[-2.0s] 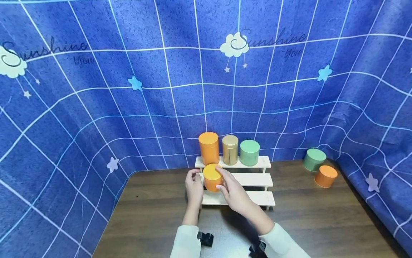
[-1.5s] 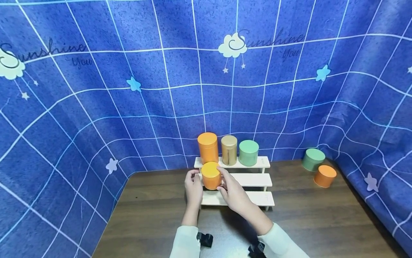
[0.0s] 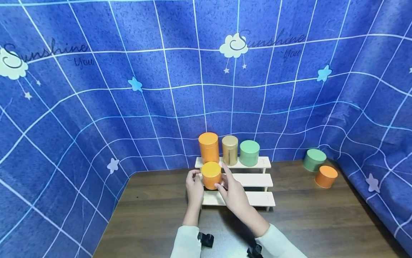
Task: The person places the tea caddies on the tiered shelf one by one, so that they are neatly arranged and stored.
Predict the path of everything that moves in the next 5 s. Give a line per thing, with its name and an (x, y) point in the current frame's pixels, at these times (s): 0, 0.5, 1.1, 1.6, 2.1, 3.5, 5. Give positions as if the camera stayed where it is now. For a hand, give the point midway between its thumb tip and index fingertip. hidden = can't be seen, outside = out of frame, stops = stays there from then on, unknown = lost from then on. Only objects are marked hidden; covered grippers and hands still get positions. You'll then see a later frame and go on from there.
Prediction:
small orange tea caddy: (326, 176) (326, 176) (326, 176) (326, 176) (326, 176) (324, 174) (320, 164)
right hand: (214, 175) (222, 174) (240, 164) (260, 158) (278, 157) (313, 163) (319, 156)

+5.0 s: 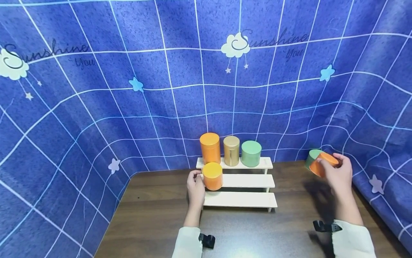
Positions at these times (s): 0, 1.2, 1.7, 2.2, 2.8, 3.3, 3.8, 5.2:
small orange tea caddy: (323, 165) (313, 158) (308, 158) (301, 158) (288, 160) (272, 162) (265, 163) (242, 170)
right hand: (321, 157) (312, 151) (307, 151) (299, 151) (285, 155) (269, 158) (260, 159) (237, 168)

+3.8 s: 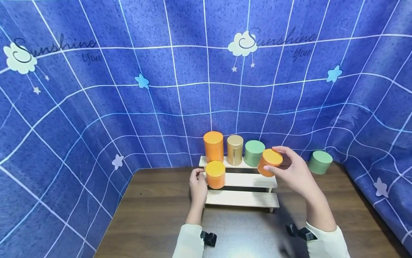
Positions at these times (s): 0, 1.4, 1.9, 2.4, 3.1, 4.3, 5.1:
small orange tea caddy: (270, 163) (245, 170) (240, 173) (238, 175) stops
right hand: (264, 159) (241, 167) (236, 170) (234, 174) (232, 173) (232, 174) (237, 169)

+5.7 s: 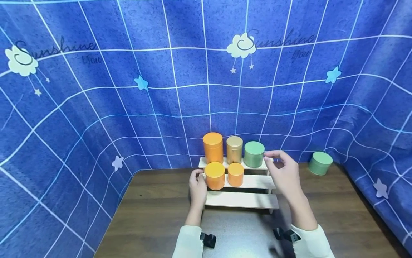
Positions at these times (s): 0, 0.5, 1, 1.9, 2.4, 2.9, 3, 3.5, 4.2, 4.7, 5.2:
green tea caddy: (320, 163) (320, 163) (320, 163) (320, 163) (320, 162) (320, 163) (321, 163) (318, 162) (304, 160) (296, 159) (284, 163)
right hand: (260, 156) (274, 154) (294, 154) (312, 162) (316, 160) (324, 161) (325, 160) (324, 159) (308, 156) (298, 154) (285, 159)

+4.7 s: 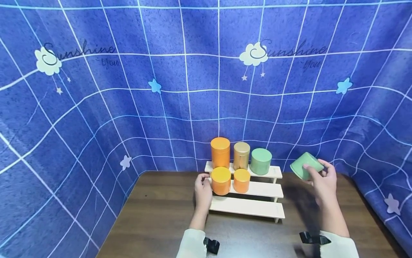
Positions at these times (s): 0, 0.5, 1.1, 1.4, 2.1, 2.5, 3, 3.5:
green tea caddy: (306, 166) (294, 170) (286, 172) (282, 174) (272, 180) (269, 181) (265, 183) (264, 183)
right hand: (307, 162) (293, 167) (285, 172) (282, 175) (274, 184) (270, 187) (265, 189) (263, 187)

